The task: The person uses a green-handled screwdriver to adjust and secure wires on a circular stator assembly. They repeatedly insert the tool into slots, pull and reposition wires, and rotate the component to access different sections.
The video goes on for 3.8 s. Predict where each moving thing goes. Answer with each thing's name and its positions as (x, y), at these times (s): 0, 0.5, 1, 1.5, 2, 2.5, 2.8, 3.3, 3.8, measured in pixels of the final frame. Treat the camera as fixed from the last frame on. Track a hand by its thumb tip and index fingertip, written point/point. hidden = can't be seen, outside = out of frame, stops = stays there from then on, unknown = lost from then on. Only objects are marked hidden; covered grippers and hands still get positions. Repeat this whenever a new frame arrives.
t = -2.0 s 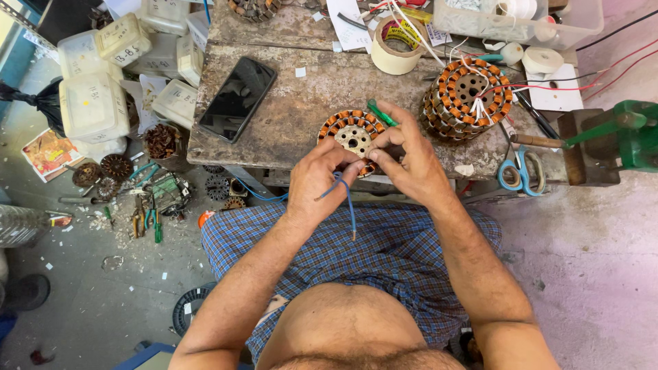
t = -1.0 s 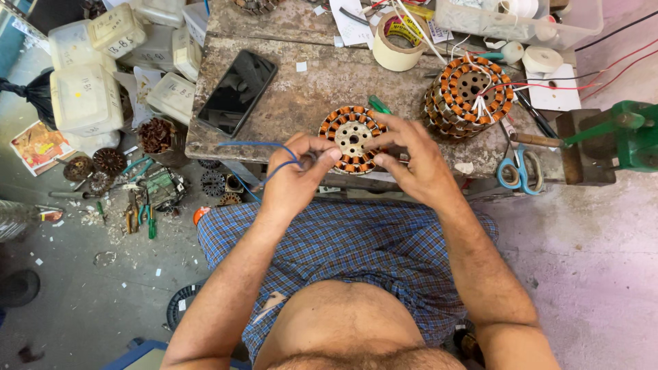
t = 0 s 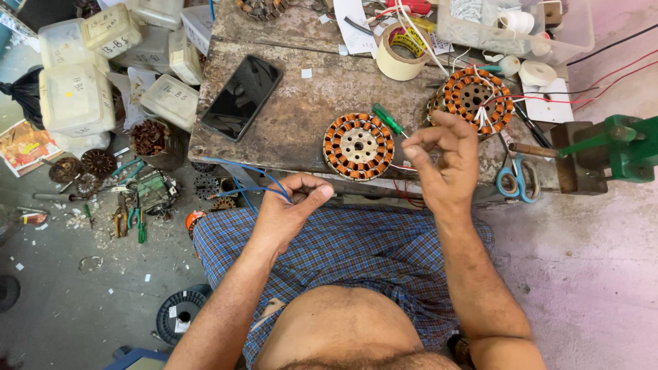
blue two-lead cable: (269, 179) (283, 202) (297, 196) (294, 201) (301, 199) (280, 202) (260, 193) (296, 132) (275, 125)
left hand: (328, 191)/(327, 189) (334, 214)/(336, 202) (313, 217)/(330, 225) (304, 224)/(321, 223) (309, 224)/(324, 220) (296, 221)/(308, 216) (294, 206)/(300, 201) (323, 138)/(326, 128) (334, 131)/(327, 112)
right hand: (407, 148)/(433, 119) (351, 249)/(351, 236) (318, 269)/(319, 260) (315, 260)/(316, 250) (315, 253)/(313, 230) (319, 250)/(323, 236) (367, 206)/(390, 165) (352, 195)/(400, 105) (367, 171)/(386, 107)

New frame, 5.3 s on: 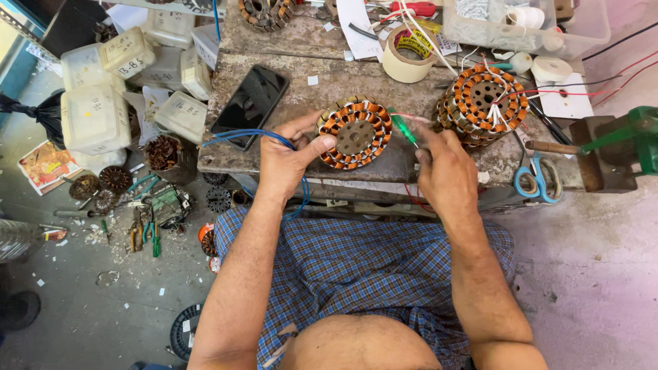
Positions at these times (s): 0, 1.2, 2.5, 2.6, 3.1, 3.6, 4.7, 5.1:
round stator with orange coils: (354, 134) (359, 137) (364, 143) (365, 142) (363, 141) (359, 134) (354, 127) (356, 124)
green-handled screwdriver: (409, 137) (459, 122) (458, 137) (453, 138) (454, 141) (466, 140) (440, 148) (435, 146)
blue two-lead cable: (273, 136) (275, 133) (280, 139) (281, 137) (283, 136) (285, 125) (283, 121) (283, 120)
left hand: (332, 141)/(321, 115) (333, 144)/(328, 115) (340, 154)/(338, 120) (340, 153)/(339, 119) (339, 149)/(338, 116) (331, 138)/(331, 109) (329, 134)/(319, 106) (331, 135)/(322, 105)
right hand: (420, 153)/(423, 129) (437, 125)/(464, 106) (432, 138)/(463, 127) (430, 140)/(460, 128) (428, 140)/(456, 130) (449, 138)/(470, 128) (425, 144)/(444, 139) (419, 141)/(442, 140)

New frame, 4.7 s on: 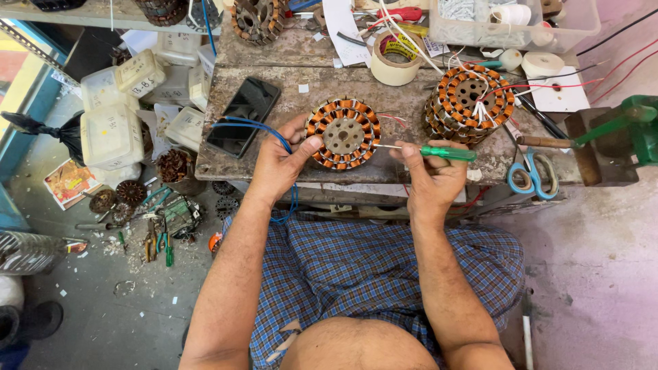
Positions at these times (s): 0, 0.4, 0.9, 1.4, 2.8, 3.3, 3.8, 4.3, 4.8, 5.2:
round stator with orange coils: (342, 135) (343, 132) (345, 134) (346, 133) (347, 132) (348, 134) (347, 133) (359, 135) (390, 126) (386, 125)
green-handled screwdriver: (427, 150) (422, 149) (424, 150) (412, 168) (406, 177) (405, 174) (398, 175) (421, 175) (427, 173) (430, 166)
blue two-lead cable: (273, 133) (273, 131) (276, 132) (279, 129) (276, 126) (274, 135) (273, 138) (290, 146) (331, 133) (316, 127)
left hand: (317, 142)/(309, 116) (319, 143)/(312, 115) (321, 143)/(315, 117) (322, 139)/(318, 115) (323, 138)/(319, 120) (321, 153)/(314, 121) (324, 154)/(313, 113) (348, 160)/(330, 117) (396, 144)/(379, 92) (380, 136)/(367, 97)
right hand: (412, 147)/(431, 142) (406, 145)/(429, 142) (409, 147)/(429, 139) (397, 166)/(414, 158) (390, 174)/(402, 166) (388, 170)/(399, 162) (381, 170)/(394, 160) (401, 166)/(415, 159) (409, 156)/(414, 149) (410, 150)/(417, 146)

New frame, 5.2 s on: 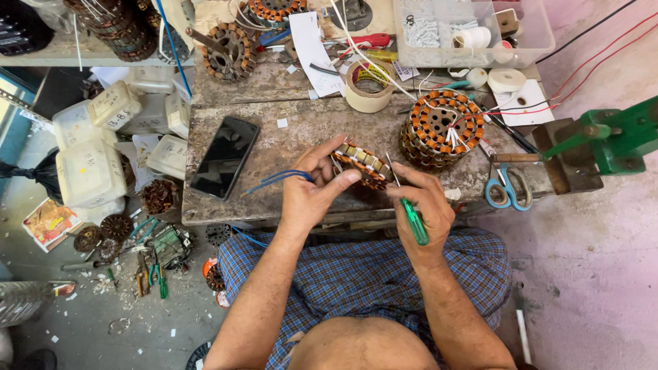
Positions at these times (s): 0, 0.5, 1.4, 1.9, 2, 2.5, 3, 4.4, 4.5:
round stator with orange coils: (362, 168) (354, 181) (359, 179) (373, 175) (375, 176) (372, 177) (367, 187) (358, 186) (357, 188)
green-handled screwdriver: (407, 207) (419, 205) (408, 213) (430, 197) (434, 195) (425, 195) (409, 207) (391, 163) (390, 163)
blue two-lead cable: (294, 174) (280, 196) (289, 190) (296, 178) (297, 179) (290, 203) (291, 209) (266, 182) (265, 185)
left hand: (357, 177)/(341, 139) (343, 199)/(331, 172) (353, 193)/(342, 159) (352, 192)/(346, 164) (354, 194)/(349, 167) (351, 197)/(346, 172) (355, 205)/(348, 174) (313, 185)/(319, 192) (307, 183)/(319, 196)
right hand: (387, 190)/(393, 189) (393, 194)/(408, 189) (384, 191)/(390, 197) (406, 179)/(414, 182) (410, 178)/(419, 180) (405, 178)/(409, 169) (376, 195)/(387, 170) (365, 154)/(368, 143) (362, 152)/(365, 144)

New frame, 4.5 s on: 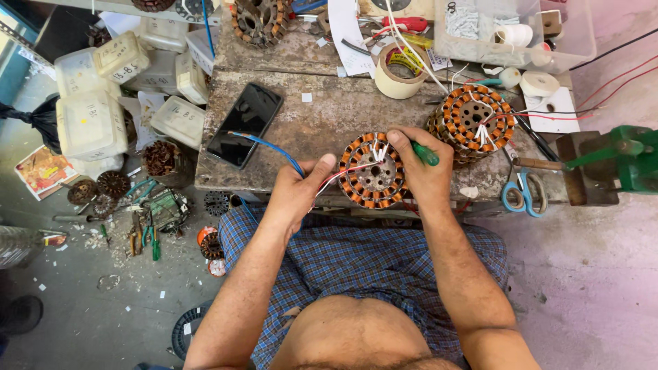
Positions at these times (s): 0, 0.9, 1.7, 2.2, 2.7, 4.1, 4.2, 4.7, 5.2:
round stator with orange coils: (374, 171) (358, 163) (357, 161) (360, 161) (353, 164) stops
green-handled screwdriver: (417, 148) (383, 133) (375, 203) (417, 205) (419, 153) (401, 144) stops
blue two-lead cable: (286, 155) (265, 180) (261, 191) (254, 195) (220, 207) (232, 190) (227, 199) (195, 257) (173, 177)
left hand: (330, 158)/(339, 174) (321, 187)/(322, 176) (315, 192)/(317, 183) (308, 195)/(310, 185) (276, 197)/(279, 192) (279, 277)/(288, 265) (261, 281)/(275, 272) (238, 332)/(249, 314) (132, 333)/(142, 317)
right hand: (390, 134)/(393, 126) (355, 127)/(356, 115) (347, 205)/(349, 179) (377, 183)/(389, 167) (404, 160)/(422, 142) (262, 245)/(253, 238) (252, 220)/(246, 204) outside unknown

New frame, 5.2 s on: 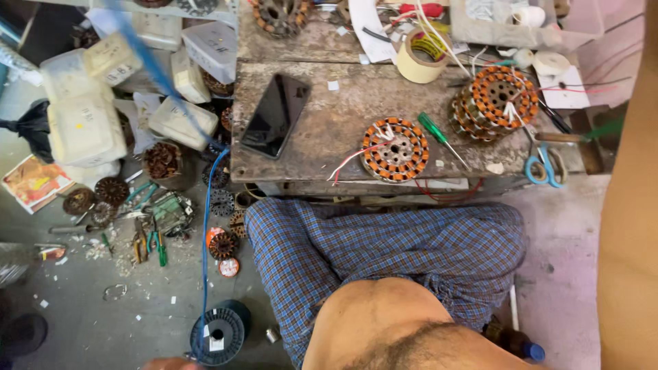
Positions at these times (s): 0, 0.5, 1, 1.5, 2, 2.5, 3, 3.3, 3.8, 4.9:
round stator with orange coils: (395, 150) (395, 150) (395, 150) (395, 150) (395, 150) (426, 145) (413, 118) (419, 114) (427, 115) (426, 124)
blue two-lead cable: (214, 175) (246, 214) (487, 319) (400, 258) stops
left hand: (183, 329)/(191, 314) (254, 296)/(271, 281) (445, 328)/(449, 321) (447, 287)/(446, 271) (413, 199)/(383, 150) (413, 164)/(388, 138) (384, 121)/(377, 98) (399, 140)/(386, 103) (407, 158)/(401, 115) (417, 182)/(427, 107)

